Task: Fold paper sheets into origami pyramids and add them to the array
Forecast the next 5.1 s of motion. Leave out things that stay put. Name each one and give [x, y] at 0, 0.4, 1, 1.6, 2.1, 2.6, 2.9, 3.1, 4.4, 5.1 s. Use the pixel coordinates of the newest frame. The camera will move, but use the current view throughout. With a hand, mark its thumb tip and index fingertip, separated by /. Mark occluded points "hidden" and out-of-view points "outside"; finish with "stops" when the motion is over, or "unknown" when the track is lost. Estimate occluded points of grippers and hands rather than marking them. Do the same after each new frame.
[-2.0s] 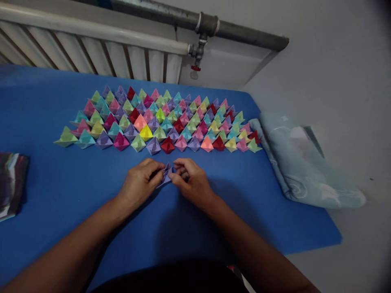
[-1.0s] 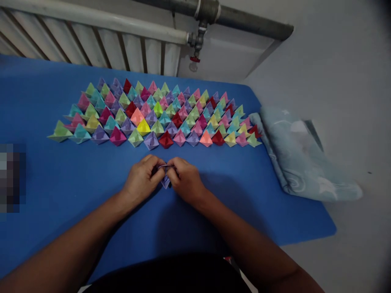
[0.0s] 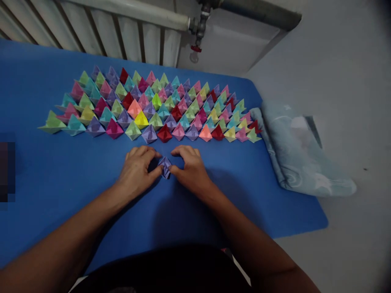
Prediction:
purple origami paper piece: [165, 167] [164, 168] [164, 168] [163, 170] [163, 169] [163, 175] [161, 173] [161, 173] [161, 171] [157, 175]
left hand: [162, 164]/[162, 158] [160, 166]/[162, 156] [160, 165]/[162, 155] [154, 173]/[153, 170] [152, 172]/[154, 164] [148, 164]/[148, 159] [157, 175]/[154, 172] [157, 172]/[154, 173] [155, 169]/[154, 169] [143, 159]/[145, 160]
right hand: [173, 164]/[170, 155] [170, 164]/[166, 153] [170, 164]/[166, 152] [174, 160]/[165, 154] [178, 163]/[163, 154] [180, 164]/[166, 157] [164, 169]/[159, 167] [163, 168]/[161, 170] [165, 167]/[162, 164] [158, 190]/[155, 184]

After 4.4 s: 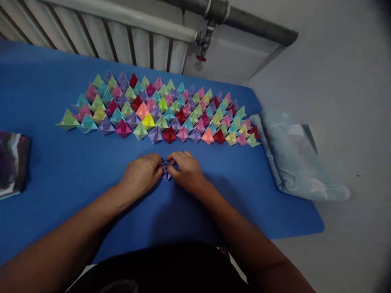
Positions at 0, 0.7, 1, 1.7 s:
left hand: [160, 167]/[159, 167] [150, 157]/[151, 157] [154, 159]/[153, 162] [154, 160]/[153, 162]
right hand: [169, 165]/[166, 163] [163, 185]/[160, 180] [163, 184]/[161, 182] [169, 185]/[167, 183]

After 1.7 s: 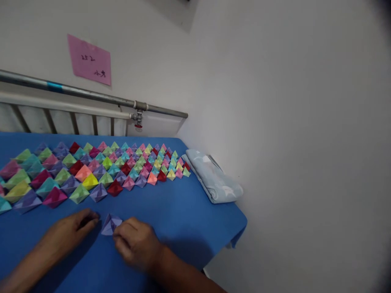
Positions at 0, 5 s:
right hand: [113, 239]/[111, 239] [134, 242]/[132, 241]

